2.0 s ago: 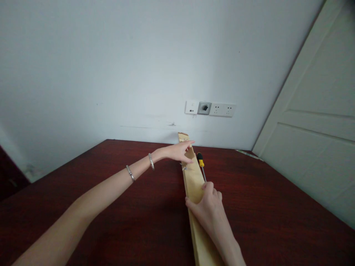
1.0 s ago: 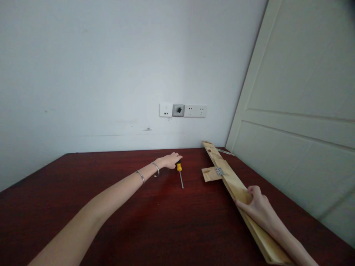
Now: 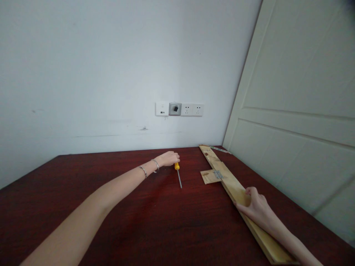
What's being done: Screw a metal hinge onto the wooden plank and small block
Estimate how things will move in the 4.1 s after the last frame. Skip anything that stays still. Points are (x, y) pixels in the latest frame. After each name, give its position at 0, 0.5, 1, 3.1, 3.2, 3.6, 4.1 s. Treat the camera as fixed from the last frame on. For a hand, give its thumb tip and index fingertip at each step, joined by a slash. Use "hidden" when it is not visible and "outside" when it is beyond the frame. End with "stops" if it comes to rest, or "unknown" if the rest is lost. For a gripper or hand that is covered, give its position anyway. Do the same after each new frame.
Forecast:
yellow and black screwdriver: (177, 168) (188, 162) (209, 166) (221, 156) stops
left hand: (175, 162)/(176, 163) (185, 156)/(188, 157) (205, 158)/(206, 158) (161, 161)/(165, 161) (157, 162)/(161, 161) (134, 169)/(137, 165) (130, 171)/(130, 166)
right hand: (238, 202)/(246, 196) (234, 196)/(243, 186) (207, 170)/(212, 176) (220, 156)/(224, 157) (219, 152)/(222, 154) (184, 155)/(186, 153) (151, 175)/(155, 170)

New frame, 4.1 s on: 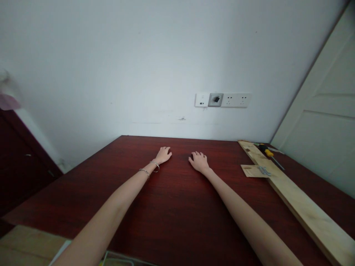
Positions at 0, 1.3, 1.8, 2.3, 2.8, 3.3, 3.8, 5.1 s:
wooden plank with hinged small block: (281, 183) (293, 187) (286, 182) (227, 175) (206, 177) stops
yellow and black screwdriver: (270, 154) (270, 154) (270, 154) (270, 154) (270, 154) (270, 154) (270, 154) (270, 147)
left hand: (171, 152)/(170, 148) (253, 179)/(248, 164) (249, 175)/(246, 161) unknown
right hand: (189, 158)/(192, 154) (279, 192)/(294, 180) (274, 188)/(288, 184) (223, 181)/(233, 175) (203, 186)/(214, 178) (202, 185)/(214, 176) (200, 186)/(211, 176) (262, 142)/(264, 142)

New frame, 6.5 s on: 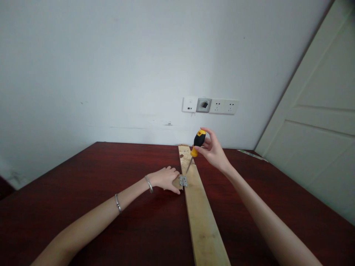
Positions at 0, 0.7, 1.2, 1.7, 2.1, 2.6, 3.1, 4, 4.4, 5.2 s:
yellow and black screwdriver: (194, 152) (191, 155) (192, 155) (192, 155) (192, 155) (191, 156) (189, 158) stops
right hand: (195, 148)/(200, 130) (193, 151)/(196, 133) (193, 151)/(196, 133) (193, 151)/(196, 133) (194, 151)/(196, 133) (191, 151)/(193, 135) (191, 148)/(185, 135) (187, 146)/(183, 136) stops

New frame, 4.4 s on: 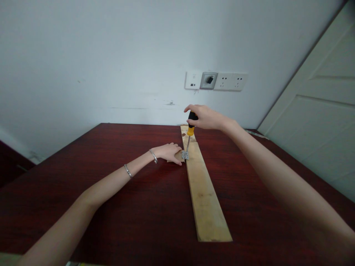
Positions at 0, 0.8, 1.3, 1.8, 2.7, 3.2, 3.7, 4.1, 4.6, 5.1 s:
yellow and black screwdriver: (190, 132) (191, 133) (190, 132) (190, 132) (203, 146) (198, 151) stops
left hand: (182, 166)/(181, 153) (182, 166)/(181, 153) (182, 166)/(181, 154) (182, 166)/(181, 153) (184, 156)/(184, 152) (186, 153)/(186, 154) (186, 153)/(186, 155) (187, 153)/(186, 154) (186, 153)/(185, 154) (174, 135)/(174, 136)
right hand: (188, 122)/(184, 113) (188, 123)/(183, 114) (187, 123)/(184, 112) (187, 123)/(185, 115) (197, 134)/(195, 131) (192, 142)/(191, 139) stops

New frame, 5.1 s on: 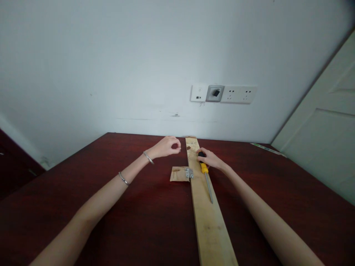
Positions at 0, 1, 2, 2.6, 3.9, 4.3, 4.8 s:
yellow and black screwdriver: (205, 169) (205, 168) (204, 164) (208, 145) (200, 153) (196, 156) (197, 156)
small metal screw: (180, 149) hidden (119, 157) stops
left hand: (179, 150)/(178, 150) (120, 155)/(120, 156) (181, 174)/(185, 157) (190, 184)/(192, 169) stops
right hand: (198, 158)/(196, 154) (198, 158)/(197, 154) (200, 153)/(199, 148) (210, 133)/(218, 114) (198, 143)/(202, 123) (196, 149)/(193, 131) (198, 148)/(193, 132)

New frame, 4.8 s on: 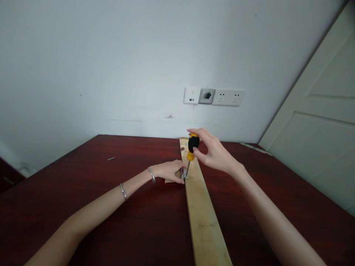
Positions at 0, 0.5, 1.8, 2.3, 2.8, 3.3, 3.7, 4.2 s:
yellow and black screwdriver: (190, 156) (190, 155) (198, 149) (204, 147) (204, 147) (204, 147) (204, 147) (200, 150)
small metal screw: hidden hidden hidden (186, 177) (186, 177) (187, 170) (150, 154) (93, 166)
left hand: (184, 184)/(187, 170) (184, 184)/(187, 171) (187, 179)/(187, 175) (188, 177)/(188, 180) (188, 176)/(188, 179) (187, 168)/(187, 169) (148, 155)/(147, 155) (91, 166)/(89, 167)
right hand: (191, 148)/(186, 133) (189, 147)/(188, 131) (201, 136)/(204, 118) (206, 134)/(210, 118) (207, 133)/(211, 118) (206, 133)/(211, 118) (205, 134)/(209, 118) (201, 136)/(204, 122)

